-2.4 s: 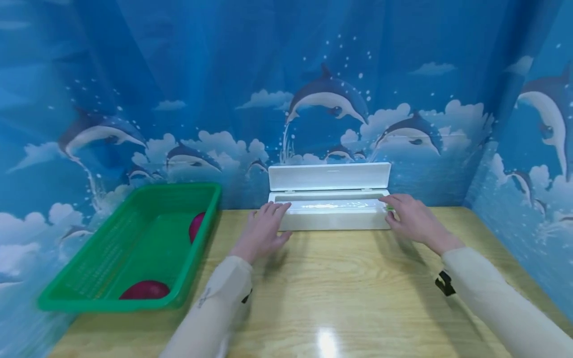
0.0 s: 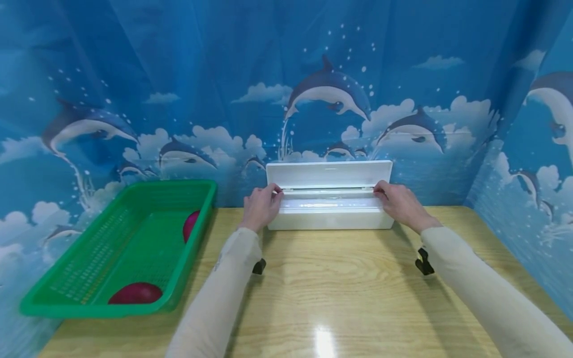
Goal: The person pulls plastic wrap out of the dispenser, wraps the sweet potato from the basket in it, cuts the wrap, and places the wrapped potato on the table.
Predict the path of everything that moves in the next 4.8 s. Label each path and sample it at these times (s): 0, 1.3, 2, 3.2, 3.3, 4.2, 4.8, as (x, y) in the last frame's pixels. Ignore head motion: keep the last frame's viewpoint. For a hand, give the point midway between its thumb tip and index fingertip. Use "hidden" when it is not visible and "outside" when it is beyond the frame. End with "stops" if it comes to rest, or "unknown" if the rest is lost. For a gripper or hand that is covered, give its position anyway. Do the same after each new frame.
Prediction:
clear plastic wrap sheet: (329, 200) (330, 194) (330, 189) (331, 180) (331, 179) (333, 173) (334, 172)
left hand: (282, 194) (280, 179) (278, 171) (276, 157) (276, 156) (274, 148) (273, 146)
right hand: (375, 194) (381, 177) (383, 168) (387, 152) (388, 151) (393, 141) (393, 138)

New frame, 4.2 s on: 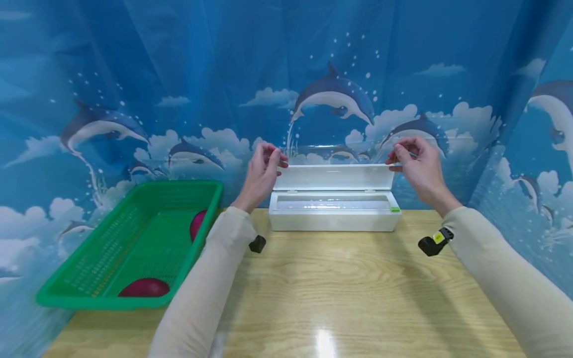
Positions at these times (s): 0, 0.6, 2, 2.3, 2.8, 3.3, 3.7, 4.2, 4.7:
clear plastic wrap sheet: (337, 175) (337, 174) (340, 188) (340, 202) (340, 219) (339, 232) (337, 241) (337, 256) (338, 258)
left hand: (279, 150) (279, 148) (277, 179) (278, 195) (279, 226) (280, 246) (282, 258) (288, 269) (294, 278)
right hand: (395, 145) (396, 142) (412, 174) (412, 191) (409, 224) (404, 246) (399, 251) (386, 252) (383, 266)

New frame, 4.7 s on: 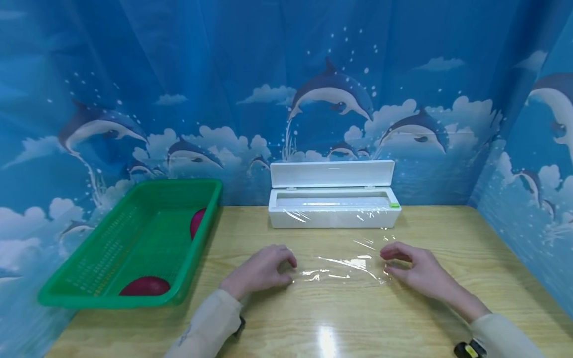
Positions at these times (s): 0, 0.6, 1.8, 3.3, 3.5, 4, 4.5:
left hand: (294, 275) (290, 279) (272, 246) (199, 205) (196, 213) (191, 225) (186, 227)
right hand: (383, 262) (397, 246) (378, 264) stops

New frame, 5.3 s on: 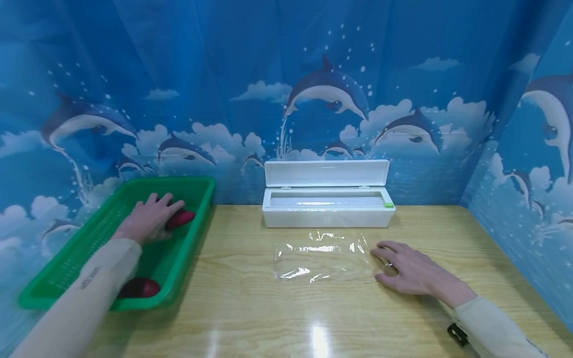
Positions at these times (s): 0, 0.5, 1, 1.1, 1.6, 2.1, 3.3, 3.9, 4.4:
purple sweet potato: (177, 219) (176, 208) (180, 204) (183, 203) (199, 202) (209, 203) (258, 209) (283, 220) (300, 228)
left hand: (178, 219) (178, 212) (182, 207) (184, 205) (198, 203) (208, 204) (256, 213) (282, 226) (300, 232)

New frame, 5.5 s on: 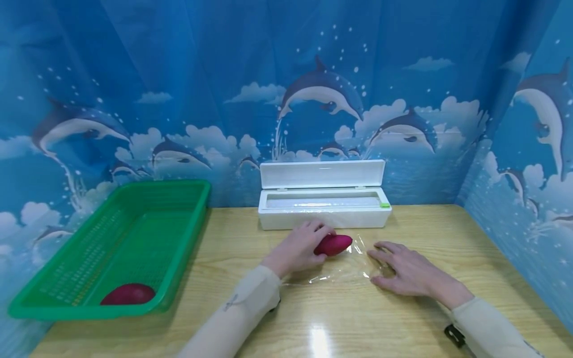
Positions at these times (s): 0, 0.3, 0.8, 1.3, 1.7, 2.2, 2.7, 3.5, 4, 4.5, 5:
purple sweet potato: (331, 245) (332, 244) (330, 245) (328, 245) (328, 245) (330, 258) (328, 247) (326, 235) stops
clear plastic wrap sheet: (333, 262) (333, 262) (333, 262) (333, 262) (327, 260) (328, 250) (329, 245) (325, 235) (326, 234) (333, 234) (327, 230)
left hand: (331, 246) (333, 245) (323, 245) (277, 281) (276, 283) (274, 273) (273, 262) (271, 231) (276, 225) (322, 244) (320, 237)
right hand: (368, 265) (369, 265) (373, 261) (384, 277) (383, 281) (386, 270) (388, 260) (377, 231) (376, 229) (379, 228) (343, 240)

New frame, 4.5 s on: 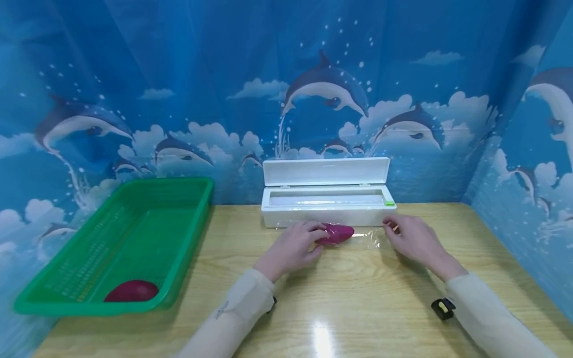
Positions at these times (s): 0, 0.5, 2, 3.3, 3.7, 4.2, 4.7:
left hand: (325, 243) (323, 235) (320, 228) (319, 231) (324, 226) (358, 203) (377, 202)
right hand: (383, 227) (347, 239) (337, 227) (342, 231) (380, 213) (385, 202) (382, 203)

